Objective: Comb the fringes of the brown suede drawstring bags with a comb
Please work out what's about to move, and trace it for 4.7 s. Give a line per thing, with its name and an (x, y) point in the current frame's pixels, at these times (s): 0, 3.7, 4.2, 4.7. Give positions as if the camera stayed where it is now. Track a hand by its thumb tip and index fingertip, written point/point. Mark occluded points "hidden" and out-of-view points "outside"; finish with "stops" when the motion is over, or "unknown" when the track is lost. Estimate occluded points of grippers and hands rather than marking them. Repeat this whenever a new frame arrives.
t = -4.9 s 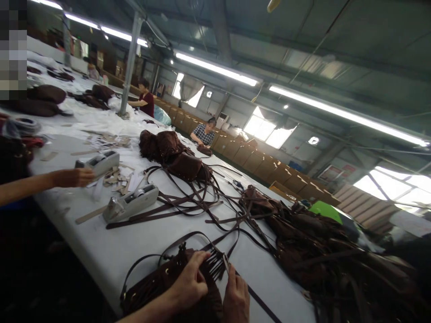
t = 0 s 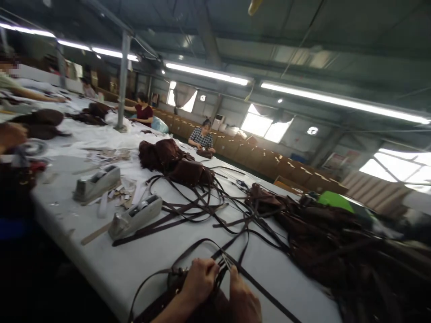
brown suede fringed bag: (195, 303) hidden (203, 306) (204, 303)

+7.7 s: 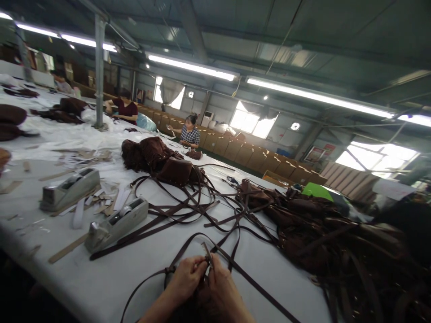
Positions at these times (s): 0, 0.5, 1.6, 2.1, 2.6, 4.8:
brown suede fringed bag: (199, 303) (198, 300) (197, 310) (189, 321) outside outside
small metal comb: (207, 252) hidden (224, 285) (218, 294) (212, 304) (253, 311)
left hand: (209, 262)/(208, 273) (201, 263)/(200, 280) (193, 277)/(189, 255) unknown

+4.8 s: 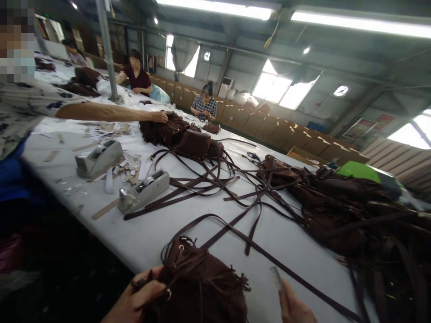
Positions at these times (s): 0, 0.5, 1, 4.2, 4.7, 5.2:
brown suede fringed bag: (202, 287) (205, 279) (206, 262) (203, 262) (195, 251) (191, 249)
small metal comb: (277, 279) (259, 264) (240, 248) (204, 245) (257, 241) hidden
left hand: (172, 286)/(176, 273) (178, 288)/(182, 273) (182, 261)/(189, 249) (191, 248)/(191, 238) (174, 228)/(171, 222) (167, 229)/(163, 223)

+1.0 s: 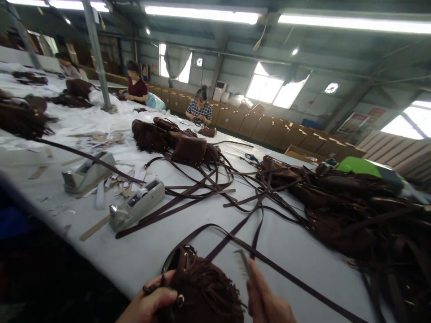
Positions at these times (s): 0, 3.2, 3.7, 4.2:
brown suede fringed bag: (205, 289) (204, 282) (194, 270) (190, 267)
small metal comb: (244, 266) (204, 261) (262, 254) hidden
left hand: (177, 290)/(185, 272) (191, 266)/(190, 253) (170, 245)/(168, 237) (162, 246)/(160, 238)
right hand: (252, 283)/(246, 256) (222, 286)/(209, 263) (275, 277)/(258, 259) (259, 278)/(245, 263)

